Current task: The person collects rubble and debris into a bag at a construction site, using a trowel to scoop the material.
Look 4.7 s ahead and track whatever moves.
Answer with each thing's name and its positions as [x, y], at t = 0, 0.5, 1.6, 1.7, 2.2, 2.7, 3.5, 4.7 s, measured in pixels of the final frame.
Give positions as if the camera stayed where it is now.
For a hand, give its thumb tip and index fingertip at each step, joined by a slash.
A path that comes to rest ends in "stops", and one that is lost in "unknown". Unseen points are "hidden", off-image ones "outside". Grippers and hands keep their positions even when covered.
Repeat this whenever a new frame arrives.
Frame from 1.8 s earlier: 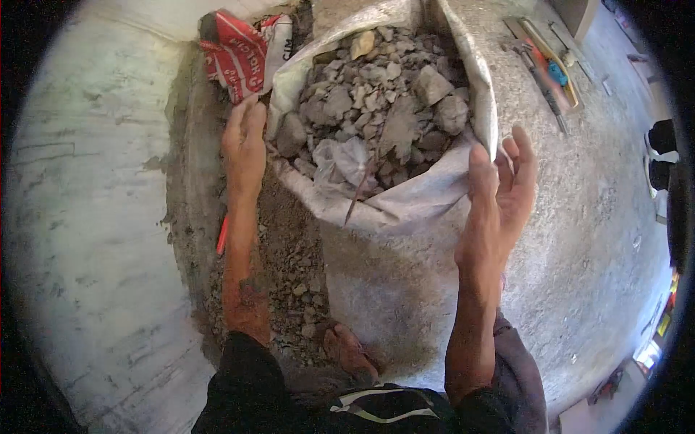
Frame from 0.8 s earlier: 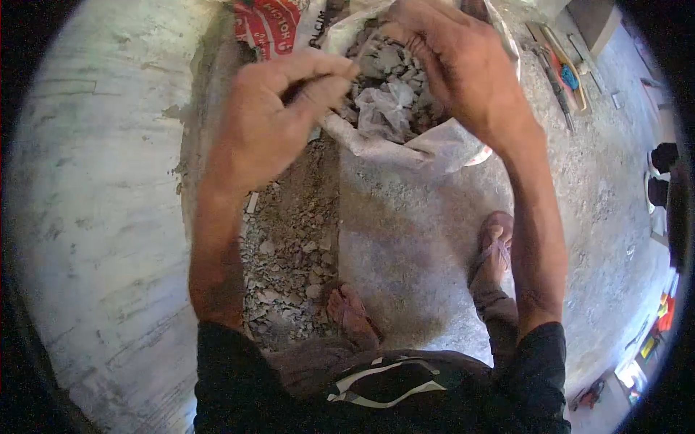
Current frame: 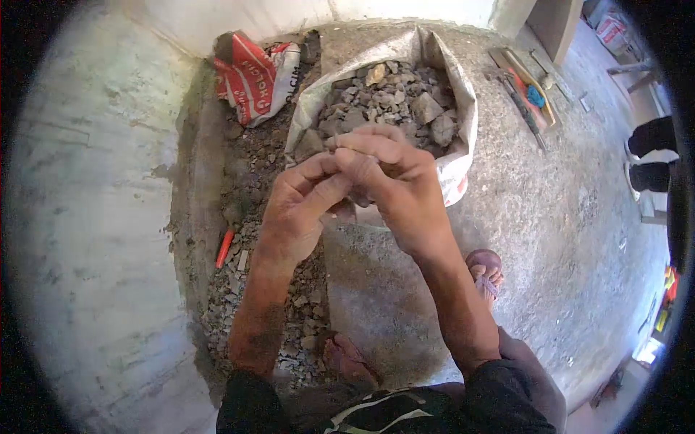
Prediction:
white sack of rubble: [386, 114] [386, 114] [463, 190] [466, 196] hidden hidden hidden hidden
left hand: [346, 171]/[359, 171] [342, 60]/[335, 50] [394, 217]/[367, 222] [406, 219]/[382, 218] unknown
right hand: [345, 163]/[339, 146] [448, 156]/[470, 154] [539, 206]/[535, 208] [542, 237]/[541, 230] unknown

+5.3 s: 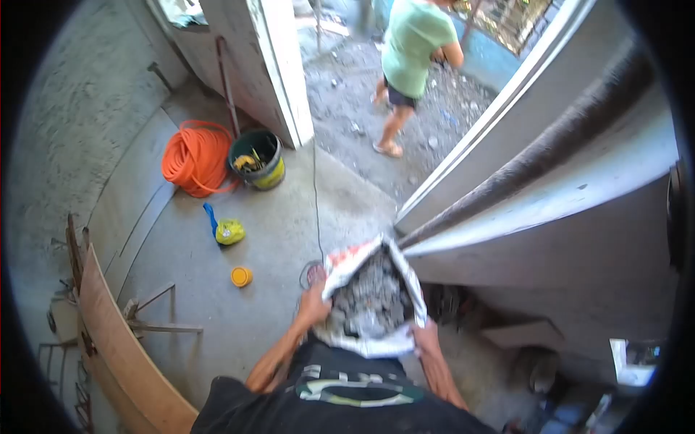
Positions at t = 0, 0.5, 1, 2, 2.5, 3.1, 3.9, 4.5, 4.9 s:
white sack of rubble: [370, 298] [391, 319] [396, 316] [428, 272] [480, 215] [502, 198] [565, 188] [589, 231] [596, 257]
left hand: [329, 294]/[332, 282] [342, 312]/[343, 300] [357, 285]/[360, 280] [432, 245]/[435, 245] [482, 193]/[486, 196] [502, 172]/[504, 174] [568, 167]/[572, 173] [595, 213]/[596, 219] [605, 248]/[604, 254]
right hand: [411, 330]/[413, 322] [420, 357]/[421, 352] [399, 365]/[405, 357] [404, 292]/[406, 295] [461, 236]/[463, 240] [486, 219]/[488, 224] [549, 195]/[547, 202] [578, 238]/[576, 244] [586, 254]/[583, 260]

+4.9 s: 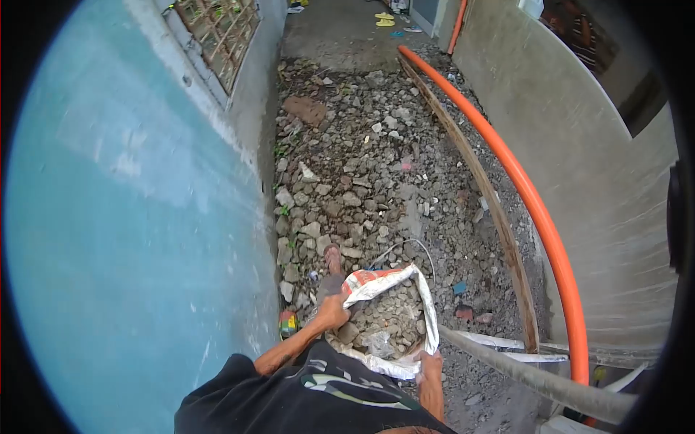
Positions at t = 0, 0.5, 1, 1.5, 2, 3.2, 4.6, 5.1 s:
white sack of rubble: [384, 321] [372, 164] [383, 86] [368, 46] [357, 15] outside outside outside
left hand: [346, 309]/[349, 295] [341, 134]/[343, 127] [359, 61]/[362, 61] [346, 30]/[348, 31] [341, 3]/[342, 3] outside outside outside
right hand: [419, 356]/[423, 345] [390, 180]/[396, 175] [401, 84]/[403, 85] [378, 40]/[380, 41] [367, 9]/[368, 11] outside outside outside

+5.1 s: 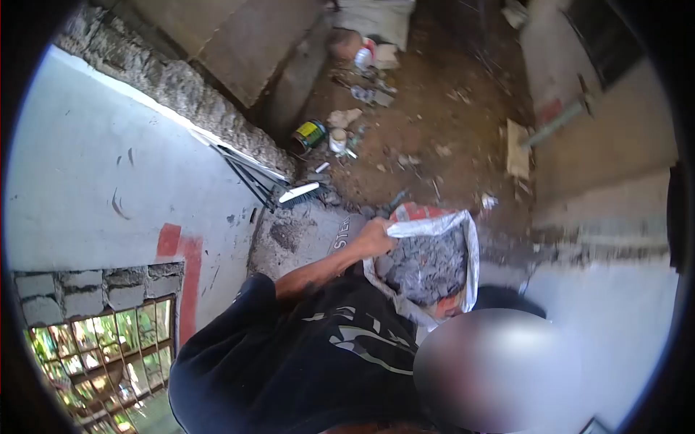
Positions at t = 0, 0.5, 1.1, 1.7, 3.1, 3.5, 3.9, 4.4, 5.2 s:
white sack of rubble: [424, 264] [400, 117] [341, 72] [324, 88] stops
green and yellow paint can: [308, 136] [308, 136] [308, 136] [308, 136] [313, 138] [315, 140] [307, 122] [323, 82] [366, 29]
small white paint can: [338, 140] [338, 140] [338, 140] [338, 140] [358, 97] [358, 99] [363, 92] [378, 67] [388, 36]
left hand: [394, 243]/[399, 237] [361, 103]/[363, 103] [319, 71]/[319, 71] [312, 95]/[309, 95] [301, 152]/[298, 152] [298, 144]/[298, 148] [298, 120]/[300, 122] [318, 77]/[318, 81] [363, 26]/[363, 27]
right hand: [453, 312]/[454, 306] [430, 113]/[430, 112] [357, 48]/[352, 47] [329, 66]/[329, 67] [358, 98]/[360, 86] [358, 98]/[361, 87] [363, 90]/[366, 78] [378, 67]/[384, 56] [389, 36]/[390, 28]

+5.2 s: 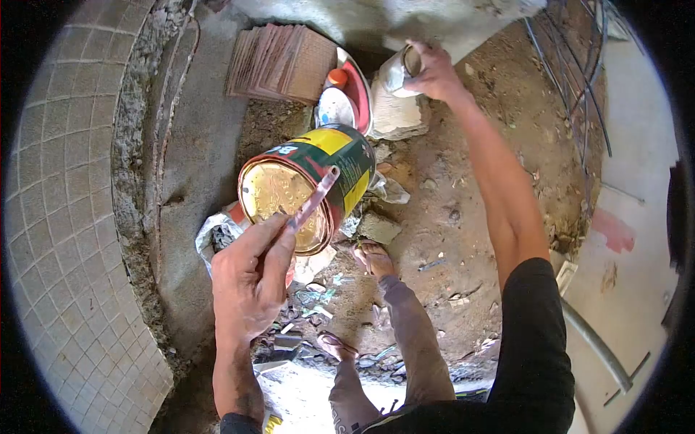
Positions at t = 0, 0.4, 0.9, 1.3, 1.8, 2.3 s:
green and yellow paint can: [307, 187] [272, 216] [265, 396] outside [283, 406] [261, 194]
small white paint can: [401, 72] [382, 51] hidden hidden hidden [409, 95]
left hand: [287, 238]/[287, 226] [272, 258]/[275, 249] [260, 418]/[260, 405] outside [273, 432]/[270, 417] [238, 202]/[238, 196]
right hand: [406, 85]/[411, 45] [392, 36]/[427, 22] unknown

